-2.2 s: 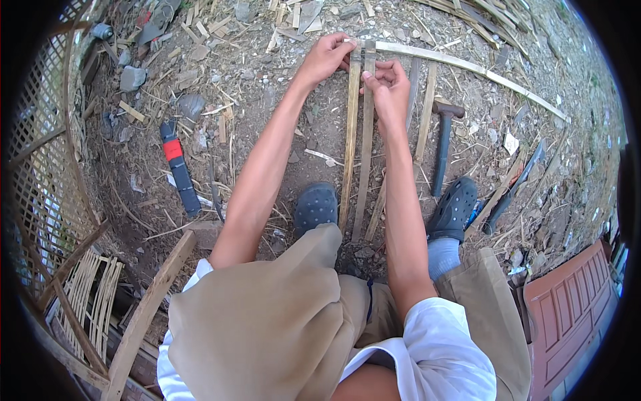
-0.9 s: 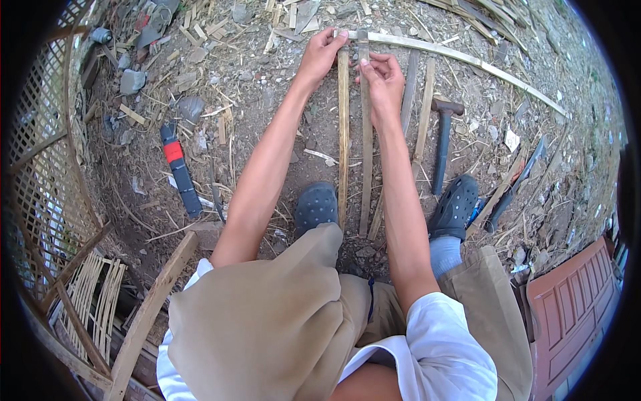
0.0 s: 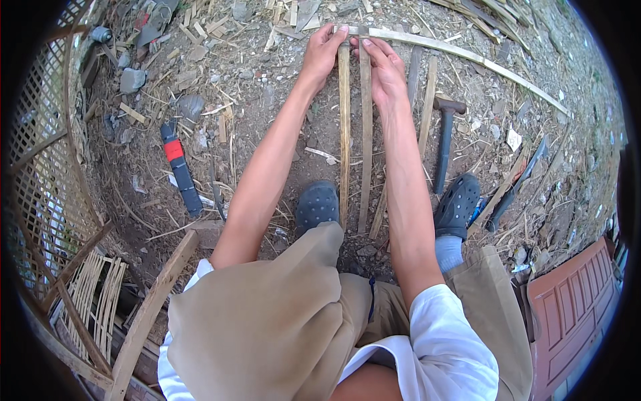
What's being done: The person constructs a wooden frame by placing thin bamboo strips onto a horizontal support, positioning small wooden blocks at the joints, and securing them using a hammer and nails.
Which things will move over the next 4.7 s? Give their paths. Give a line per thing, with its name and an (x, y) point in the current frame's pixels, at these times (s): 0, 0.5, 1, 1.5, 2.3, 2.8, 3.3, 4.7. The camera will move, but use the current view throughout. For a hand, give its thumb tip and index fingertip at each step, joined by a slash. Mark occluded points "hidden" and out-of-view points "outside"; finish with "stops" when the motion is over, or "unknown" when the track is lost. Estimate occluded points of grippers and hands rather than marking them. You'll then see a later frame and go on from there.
long pale bamboo strip: (463, 52) (464, 52) (464, 52) (464, 53) (479, 49) (494, 56) (472, 53) (469, 56)
yellowish bamboo strip: (345, 130) (345, 129) (345, 130) (344, 131) (370, 130) (380, 138) (361, 128) (351, 134)
brown bamboo strip: (367, 130) (367, 130) (367, 131) (366, 132) (395, 128) (406, 136) (381, 128) (370, 134)
left hand: (346, 27)/(348, 32) (346, 27)/(349, 31) (346, 28)/(350, 32) (345, 27)/(346, 32) (393, 21)/(380, 37) (414, 30)/(399, 38) (367, 24)/(368, 29) (350, 30)/(353, 39)
right hand: (364, 41)/(361, 36) (363, 41)/(362, 35) (364, 40)/(361, 35) (362, 40)/(360, 35) (419, 49)/(410, 34) (440, 60)/(431, 42) (386, 40)/(383, 32) (367, 43)/(366, 38)

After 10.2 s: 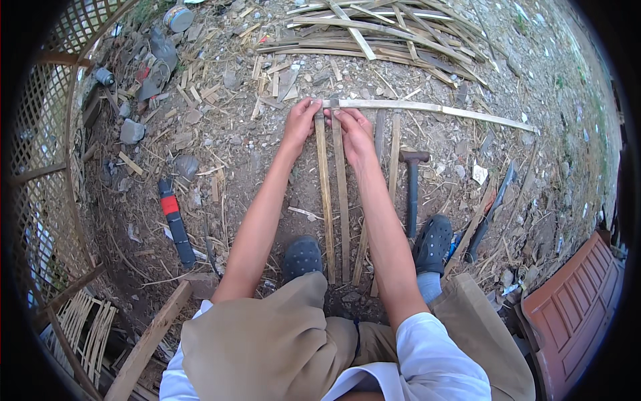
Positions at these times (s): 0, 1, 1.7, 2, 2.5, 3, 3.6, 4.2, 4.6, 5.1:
grey and white bamboo strip: (363, 241) (363, 241) (363, 241) (363, 241) (363, 241) (363, 241) (363, 241) (385, 176) (388, 191) (394, 197)
tan bamboo strip: (393, 190) (393, 190) (393, 190) (393, 190) (393, 190) (393, 190) (393, 190) (391, 172) (392, 192) (400, 199)
light beige bamboo strip: hidden hidden hidden hidden (388, 31) (368, 101) (363, 184) (378, 194) (391, 198) (404, 211)
right hand: (336, 111)/(336, 108) (336, 111)/(335, 108) (387, 53)/(387, 48) (381, 37)/(376, 29) (378, 35)/(375, 28) (366, 109)/(373, 100) (363, 181)/(368, 176) (374, 195)/(384, 181) (386, 202)/(394, 185) (392, 211)/(392, 190)

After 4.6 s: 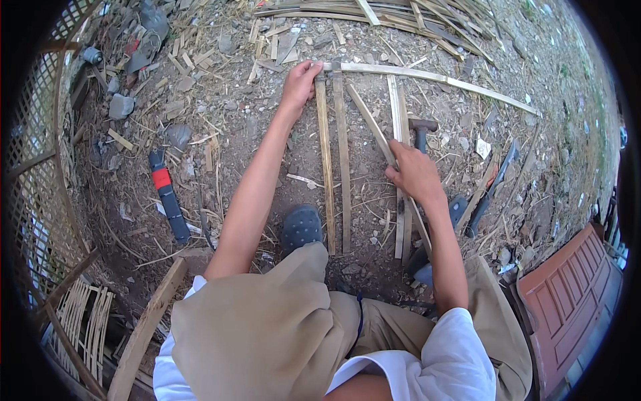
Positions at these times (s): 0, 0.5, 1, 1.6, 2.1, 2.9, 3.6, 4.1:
grey and white bamboo strip: (400, 155) (402, 162) (405, 172) (473, 169) (461, 163) (473, 152) stops
tan bamboo strip: (406, 155) (413, 164) (418, 176) (480, 186) (475, 172) (478, 162) stops
light beige bamboo strip: (395, 166) (407, 180) (404, 180) (460, 142) (492, 124) (413, 142) (432, 121) (374, 150)
right hand: (390, 171)/(398, 153) (396, 180)/(395, 158) (392, 183)/(389, 162) (463, 150)/(464, 140) (496, 137)/(500, 127) (426, 136)/(426, 118) (402, 113)/(396, 99) (367, 95)/(359, 95)

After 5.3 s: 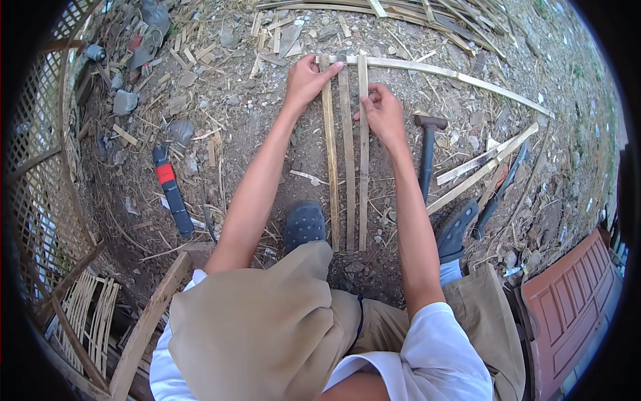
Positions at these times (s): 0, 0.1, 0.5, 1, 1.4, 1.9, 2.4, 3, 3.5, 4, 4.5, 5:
light beige bamboo strip: (365, 148) (364, 148) (364, 148) (366, 148) (365, 147) (380, 147) (379, 152) stops
left hand: (342, 65)/(327, 70) (342, 65)/(325, 71) (343, 65)/(322, 74) (344, 66)/(321, 75) (344, 65)/(319, 75) (345, 65)/(322, 73) (345, 65)/(324, 73) (331, 58)/(323, 72) (330, 58)/(322, 69) (326, 56)/(320, 62) stops
right hand: (365, 97)/(365, 91) (364, 96)/(365, 90) (367, 99)/(368, 72) (364, 102)/(362, 69) (363, 102)/(363, 66) (377, 102)/(373, 69) (343, 101)/(354, 89) (347, 101)/(355, 89) (384, 117)/(387, 107) (494, 189)/(491, 186) (498, 176)/(496, 182) (492, 283)/(495, 282)

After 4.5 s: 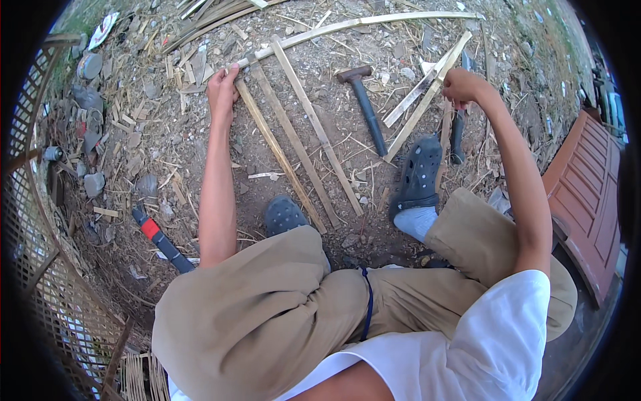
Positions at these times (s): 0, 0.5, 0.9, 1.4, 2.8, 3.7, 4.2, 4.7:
long pale bamboo strip: (359, 21) (346, 25) (369, 22) (353, 25) stops
left hand: (236, 64)/(235, 73) (237, 65)/(235, 74) (234, 66)/(234, 75) (228, 69)/(232, 75) (232, 73)/(235, 80) (242, 72)/(244, 73) (241, 74)/(244, 75) (253, 77)/(246, 80)
right hand: (449, 95)/(451, 101) (487, 195)/(490, 193) (395, 163)/(395, 153) (410, 162)/(410, 155) (430, 156)/(425, 148) (237, 66)/(234, 59) (240, 69)/(237, 63) (243, 66)/(238, 60)

